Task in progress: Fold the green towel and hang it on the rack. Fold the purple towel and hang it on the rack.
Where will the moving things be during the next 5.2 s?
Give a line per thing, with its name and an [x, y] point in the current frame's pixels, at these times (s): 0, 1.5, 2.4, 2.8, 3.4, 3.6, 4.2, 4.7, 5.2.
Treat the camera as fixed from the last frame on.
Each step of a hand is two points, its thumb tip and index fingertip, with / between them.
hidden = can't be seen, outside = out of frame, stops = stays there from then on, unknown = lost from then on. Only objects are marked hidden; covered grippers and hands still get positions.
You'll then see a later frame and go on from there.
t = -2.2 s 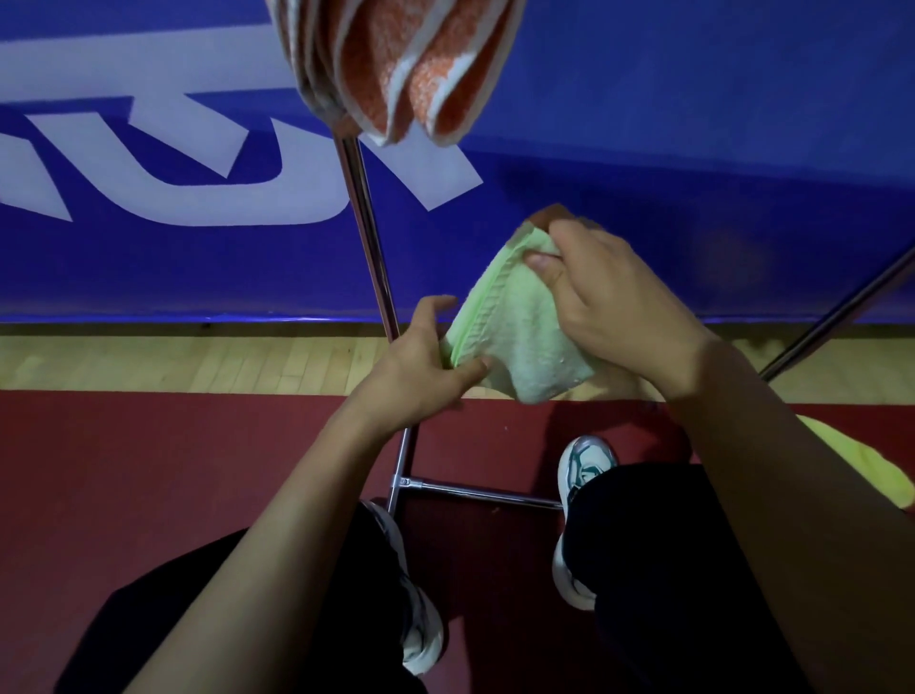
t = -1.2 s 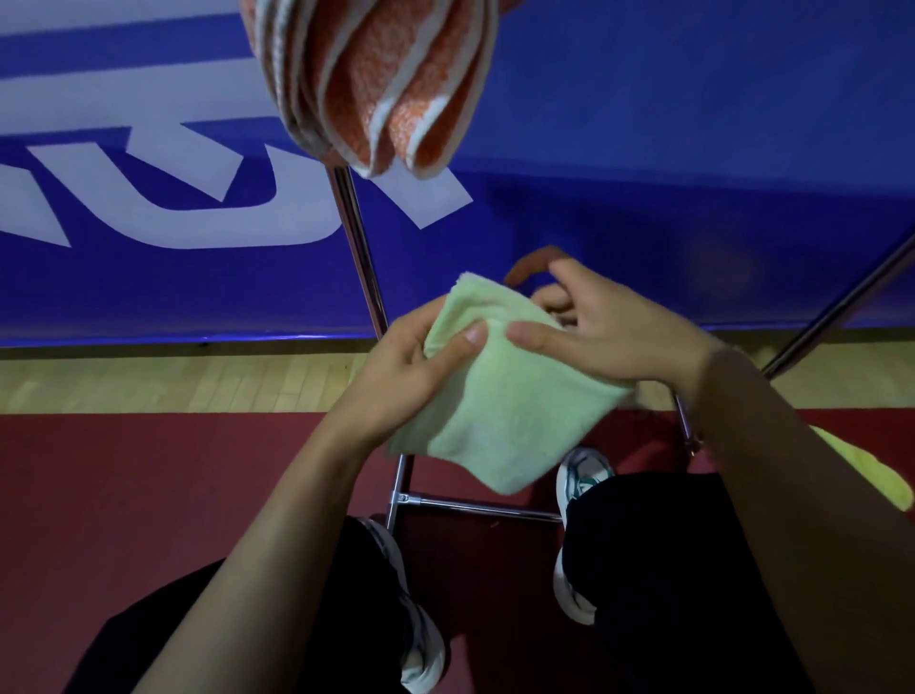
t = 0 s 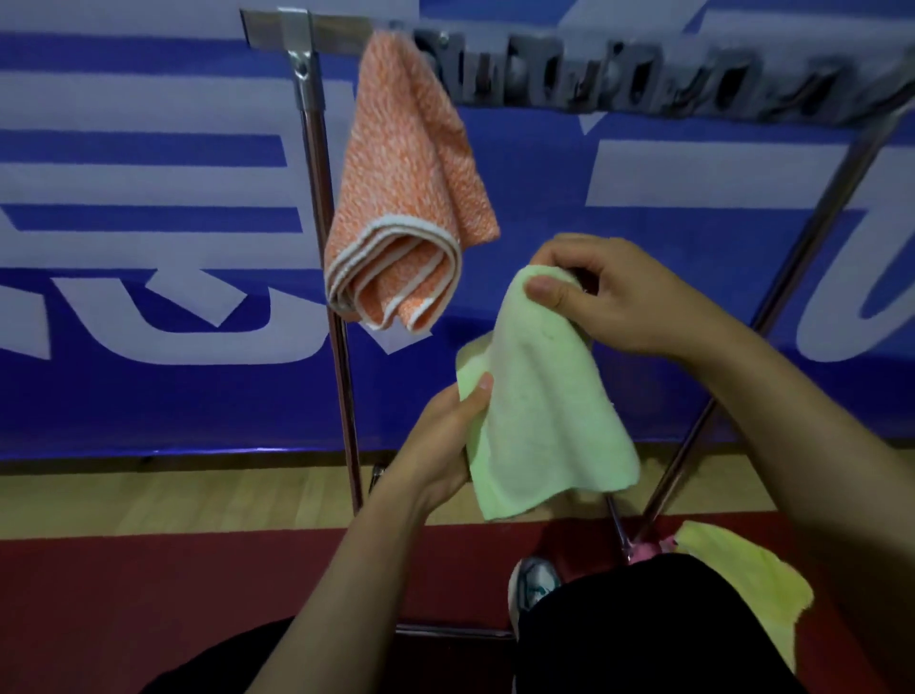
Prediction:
light green towel: [546, 403] [524, 208] [498, 228] [490, 229] [486, 278] stops
purple towel: hidden hidden hidden hidden [746, 689] [746, 689] [746, 689] [746, 689] [735, 674]
left hand: [492, 373]/[513, 377] [513, 300]/[530, 290] [475, 323]/[493, 305] [500, 346]/[523, 350] [533, 373]/[546, 371] [555, 396]/[569, 399] [633, 515]/[642, 540] [630, 470]/[604, 488] [641, 477]/[624, 497]
right hand: [527, 279]/[530, 295] [439, 19]/[456, 21] [418, 47]/[460, 41] [436, 47]/[458, 6] [603, 145]/[594, 167] [636, 254]/[641, 276] [686, 630]/[696, 644] [663, 689]/outside [720, 648]/[708, 655]

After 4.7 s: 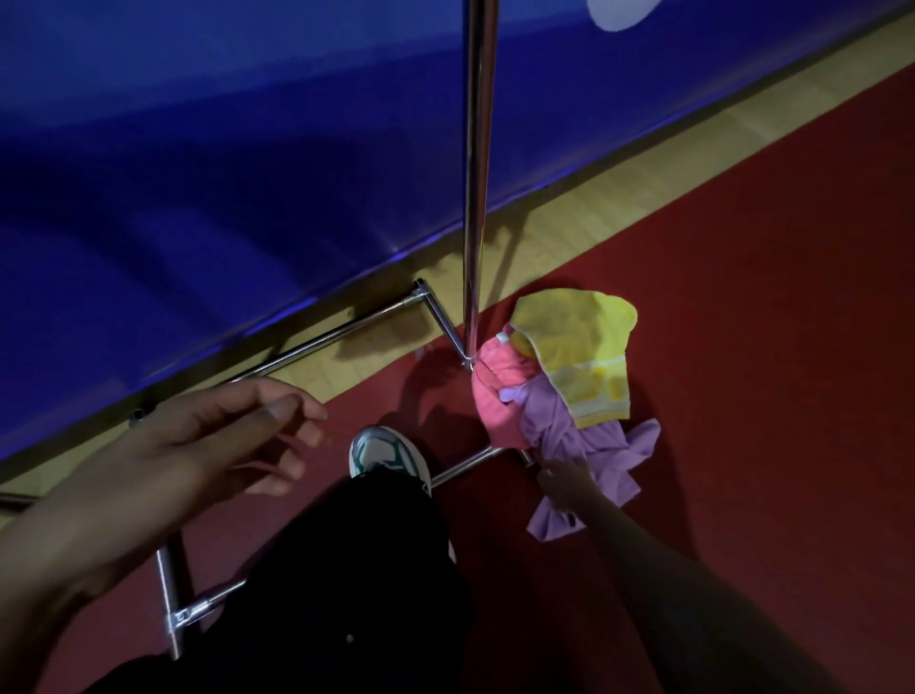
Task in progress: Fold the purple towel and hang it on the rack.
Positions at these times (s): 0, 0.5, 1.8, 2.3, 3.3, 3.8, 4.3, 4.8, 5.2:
purple towel: [583, 455] [579, 453] outside outside outside outside outside outside outside
left hand: [285, 408]/[320, 405] [340, 389]/[353, 408] outside outside outside outside outside outside outside
right hand: [524, 487]/[542, 489] [565, 431]/[555, 443] outside outside [296, 395]/[299, 400] [100, 474]/[181, 467] outside outside unknown

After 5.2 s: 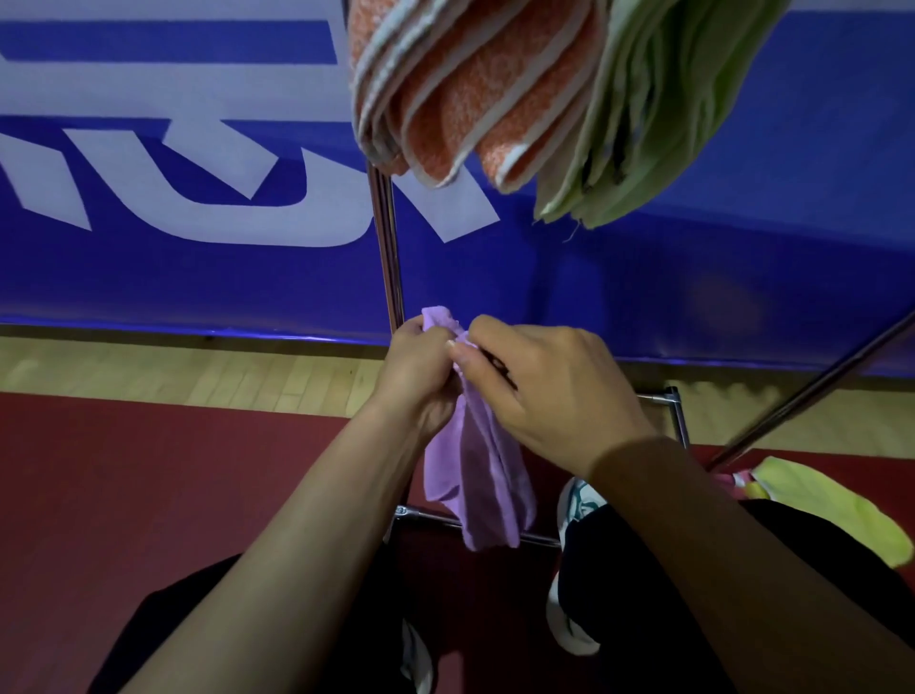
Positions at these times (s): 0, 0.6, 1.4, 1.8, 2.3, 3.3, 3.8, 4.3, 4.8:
purple towel: [475, 444] [462, 428] [505, 382] [545, 407] [607, 376] [581, 391] [555, 418] [525, 450] [499, 407]
left hand: [459, 349]/[452, 332] [461, 366]/[470, 330] [437, 411]/[443, 406] [378, 462]/[391, 469] [412, 394]/[419, 413] [372, 379]/[396, 392] [519, 401]/[518, 342] [531, 320]/[495, 359] [403, 253]/[398, 299]
right hand: [455, 343]/[483, 359] [447, 365]/[494, 359] [558, 255]/[564, 293] [680, 227]/[660, 252] [774, 242]/[753, 271] [723, 257]/[711, 304] [560, 316]/[557, 337] [521, 390]/[539, 391] [572, 435]/[590, 430]

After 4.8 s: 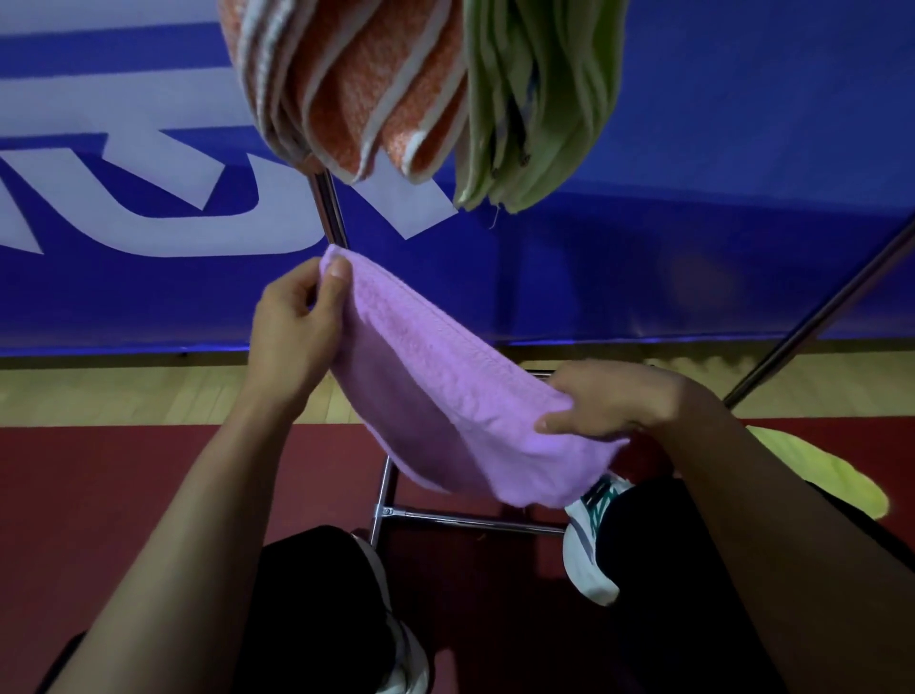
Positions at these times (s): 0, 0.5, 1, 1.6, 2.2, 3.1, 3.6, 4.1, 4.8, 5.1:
purple towel: [457, 401] [430, 391] [412, 363] [397, 387] [398, 377] [434, 361] [445, 457] [455, 428] [464, 419] [456, 440]
left hand: [340, 253]/[345, 300] [298, 246]/[295, 311] [260, 247]/[262, 310] [245, 253]/[255, 313] [249, 252]/[250, 313] [239, 244]/[269, 250] [466, 290]/[477, 335] [461, 306]/[470, 345] [486, 341]/[508, 347] [475, 343]/[504, 362]
right hand: [535, 423]/[554, 416] [555, 366]/[567, 379] [571, 345]/[564, 327] [529, 377]/[538, 369] [542, 366]/[561, 368] [549, 284]/[526, 255] [491, 326]/[483, 313] [501, 318]/[489, 315] [476, 338]/[467, 305] [452, 377]/[448, 361]

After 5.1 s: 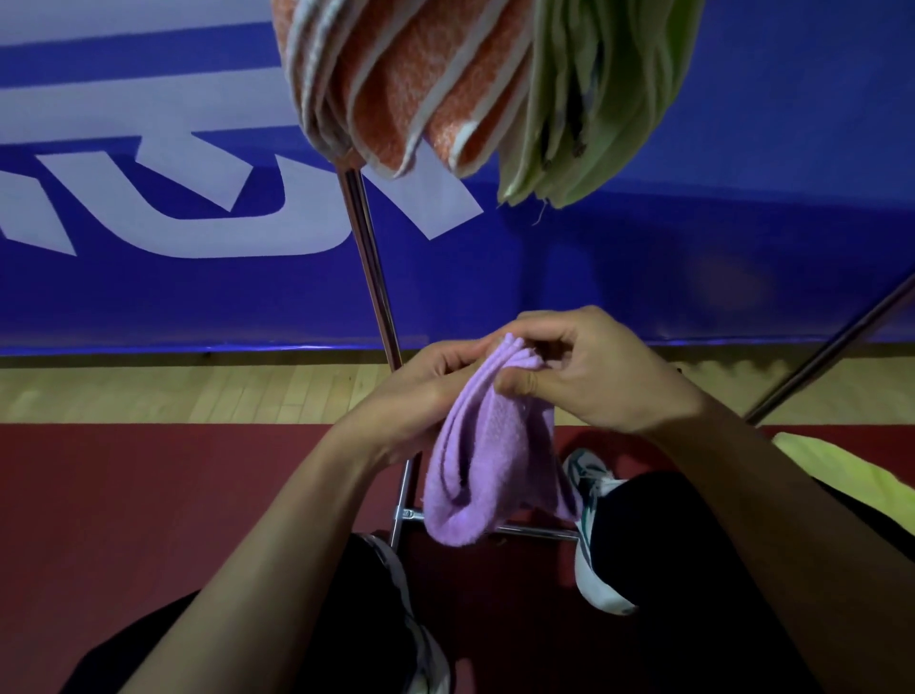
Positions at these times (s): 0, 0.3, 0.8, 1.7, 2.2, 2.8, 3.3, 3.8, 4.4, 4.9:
purple towel: [493, 444] [507, 461] [528, 404] [538, 465] [518, 490] [524, 456] [471, 431] [451, 425] [426, 395] [514, 396]
left hand: [513, 344]/[542, 364] [517, 351]/[509, 363] [487, 374]/[486, 388] [429, 445]/[461, 441] [439, 503]/[454, 490] [530, 400]/[525, 409] [481, 337]/[478, 353] [440, 335]/[476, 340] [325, 273]/[349, 290] [465, 328]/[462, 344]
right hand: [489, 378]/[485, 362] [493, 385]/[524, 383] [536, 351]/[558, 364] [534, 439]/[573, 421] [501, 436]/[557, 422] [516, 392]/[548, 383] [525, 443]/[551, 432] [515, 494]/[532, 461] [543, 462]/[554, 449] [538, 330]/[530, 363]

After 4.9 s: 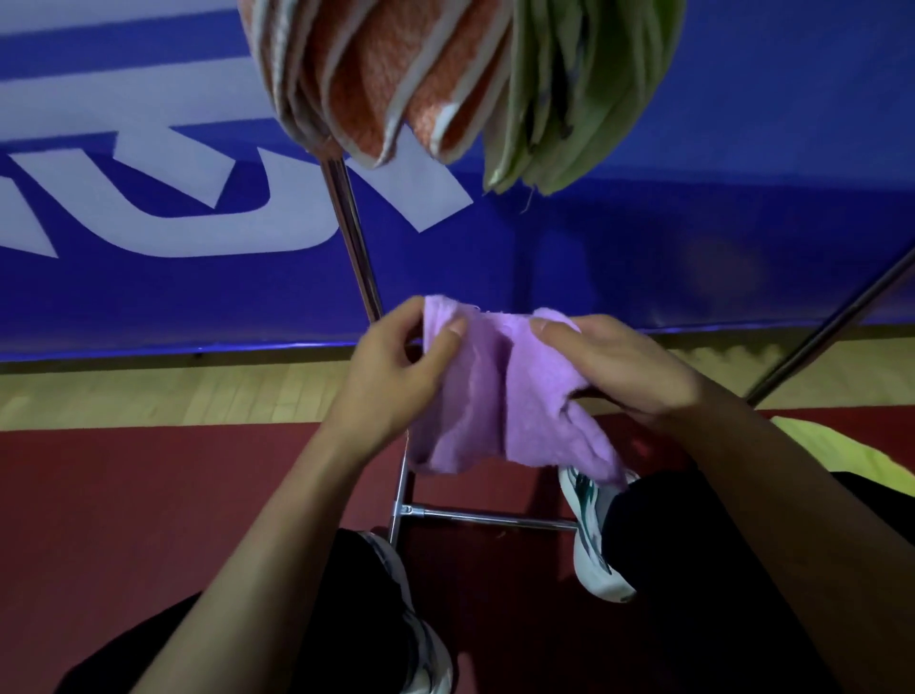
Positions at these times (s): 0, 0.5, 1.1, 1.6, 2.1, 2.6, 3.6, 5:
purple towel: [508, 389] [530, 390] [529, 400] [519, 402] [527, 414] [497, 402] [504, 380] [498, 394]
left hand: [457, 321]/[454, 338] [498, 330]/[497, 346] [524, 337]/[525, 350] [492, 329]/[499, 340] [506, 336]/[501, 342] [486, 325]/[501, 328] [486, 368]/[501, 323] [491, 366]/[509, 321]
right hand: [531, 321]/[523, 355] [530, 336]/[543, 333] [530, 350]/[508, 342] [521, 345]/[506, 315] [513, 331]/[511, 317] [505, 346]/[511, 320] [555, 318]/[558, 385] [521, 333]/[521, 341]

